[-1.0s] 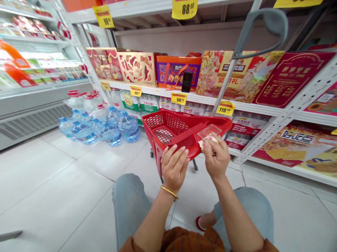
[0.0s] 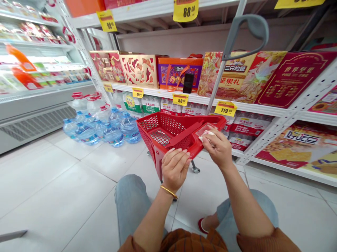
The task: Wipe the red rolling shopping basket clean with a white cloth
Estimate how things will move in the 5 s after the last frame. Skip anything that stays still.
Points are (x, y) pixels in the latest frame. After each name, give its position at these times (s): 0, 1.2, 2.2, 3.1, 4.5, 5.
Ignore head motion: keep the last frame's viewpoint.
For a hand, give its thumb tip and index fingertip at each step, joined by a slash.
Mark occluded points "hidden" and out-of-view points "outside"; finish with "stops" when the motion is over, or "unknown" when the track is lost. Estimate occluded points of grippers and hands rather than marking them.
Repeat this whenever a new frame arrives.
red rolling shopping basket: (177, 134) (171, 139) (183, 141) (189, 138) (193, 135) (192, 136)
white cloth: (206, 136) (185, 151) (192, 161) (203, 148) (199, 147) (212, 144)
left hand: (188, 159)/(191, 155) (151, 166)/(153, 171) (180, 164)/(183, 154) (189, 165)/(191, 154) (184, 164)/(189, 154) (184, 163)/(190, 152)
right hand: (204, 139)/(202, 138) (181, 155)/(181, 151) (188, 170)/(185, 161) (202, 149)/(199, 144) (200, 148)/(195, 145) (212, 142)/(210, 140)

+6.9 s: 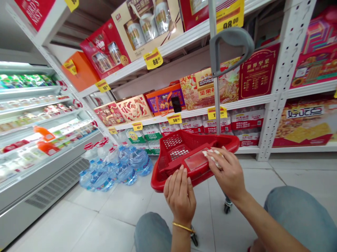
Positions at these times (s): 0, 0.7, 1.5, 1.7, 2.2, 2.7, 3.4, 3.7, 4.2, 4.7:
white cloth: (211, 155) (201, 167) (211, 157) (209, 158) (205, 162) (219, 156) (204, 160) (212, 158) (206, 159) (212, 157)
left hand: (186, 180)/(188, 169) (187, 178)/(187, 169) (181, 175)/(180, 168) (192, 171)/(192, 163) (199, 170)/(200, 160) (199, 169)/(201, 161) (195, 172)/(198, 163) (195, 172)/(197, 163) (195, 172)/(197, 164) (194, 169)/(194, 163)
right hand: (210, 160)/(206, 154) (200, 178)/(195, 172) (209, 163)/(206, 157) (208, 164)/(203, 157) (205, 168)/(201, 161) (218, 159)/(214, 154) (204, 162)/(200, 160) (212, 159)/(207, 157) (206, 164)/(200, 159) (212, 162)/(207, 157)

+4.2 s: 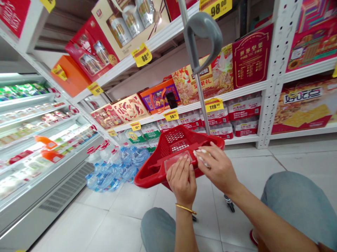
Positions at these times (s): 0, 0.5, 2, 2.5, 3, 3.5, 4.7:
red rolling shopping basket: (180, 148) (179, 147) (177, 146) (173, 147) (173, 147) (172, 146) (169, 151)
white cloth: (200, 154) (207, 151) (213, 148) (196, 160) (201, 159) (204, 149) (193, 165)
left hand: (190, 167)/(192, 159) (189, 165)/(189, 159) (196, 161)/(197, 155) (190, 165)/(192, 158) (191, 164)/(193, 158) (184, 165)/(188, 160) (189, 171)/(190, 162)
right hand: (200, 158)/(195, 154) (207, 156)/(202, 152) (212, 148)/(207, 146) (198, 167)/(192, 161) (200, 163)/(194, 158) (203, 151)/(198, 151) (193, 167)/(188, 162)

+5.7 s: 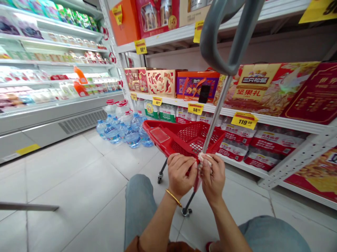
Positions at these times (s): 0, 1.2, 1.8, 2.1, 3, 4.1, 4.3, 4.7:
red rolling shopping basket: (187, 139) (189, 140) (189, 137) (189, 137) (190, 140) (203, 135) (209, 137) (219, 136)
white cloth: (203, 160) (203, 163) (205, 159) (206, 161) (207, 165) (210, 159) (225, 135) (224, 91)
left hand: (194, 163)/(198, 164) (196, 164)/(199, 164) (203, 166)/(200, 153) (207, 168)/(204, 154) (201, 167)/(202, 157) (200, 154)/(204, 139) (206, 126)/(212, 102) (211, 105)/(221, 75)
right hand: (206, 163)/(202, 156) (202, 169)/(200, 162) (208, 160)/(206, 153) (217, 158)/(214, 147) (198, 163)/(200, 172) (209, 164)/(211, 153) (219, 141)/(233, 129) (216, 103)/(226, 76)

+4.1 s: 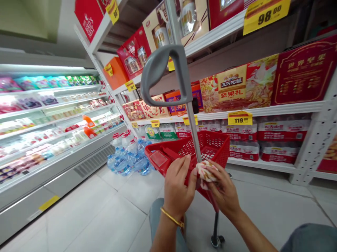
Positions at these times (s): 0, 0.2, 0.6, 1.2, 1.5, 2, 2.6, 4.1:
red rolling shopping basket: (191, 152) (195, 154) (199, 153) (198, 155) (195, 156) (194, 156) (194, 157) (197, 157)
white cloth: (206, 173) (208, 148) (187, 116) (193, 137) (193, 145) (196, 161) (189, 116) (201, 177)
left hand: (193, 171)/(192, 157) (187, 145)/(183, 126) (182, 128)/(179, 106) (185, 139)/(181, 114) (187, 147)/(182, 124) (190, 151)/(186, 131) (187, 146)/(189, 127) (195, 179)/(193, 161)
right hand: (208, 179)/(206, 168) (206, 155)/(212, 141) (185, 126)/(183, 106) (185, 144)/(184, 129) (188, 153)/(190, 137) (196, 163)/(195, 149) (184, 121)/(181, 119) (197, 186)/(200, 173)

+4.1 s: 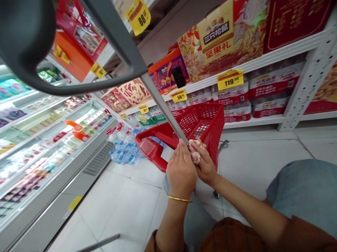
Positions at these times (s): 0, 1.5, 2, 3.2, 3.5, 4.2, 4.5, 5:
red rolling shopping basket: (189, 133) (187, 132) (186, 130) (187, 133) (190, 134) (191, 131) (189, 130) (191, 127)
white cloth: (194, 152) (191, 146) (195, 142) (190, 145) (190, 147) (180, 146) (179, 144) (182, 142)
left hand: (189, 155)/(183, 138) (188, 156)/(190, 144) (183, 155)/(186, 146) (176, 158)/(179, 150) (172, 156)/(173, 147) (174, 152)/(176, 142) (173, 146)/(175, 136) (179, 145)/(177, 135)
right hand: (193, 160)/(192, 148) (192, 147)/(185, 140) (196, 139)/(192, 137) (188, 139)/(189, 144) (189, 142)/(187, 143) (181, 143)/(177, 139) (179, 139)/(176, 139) (182, 140)/(179, 137)

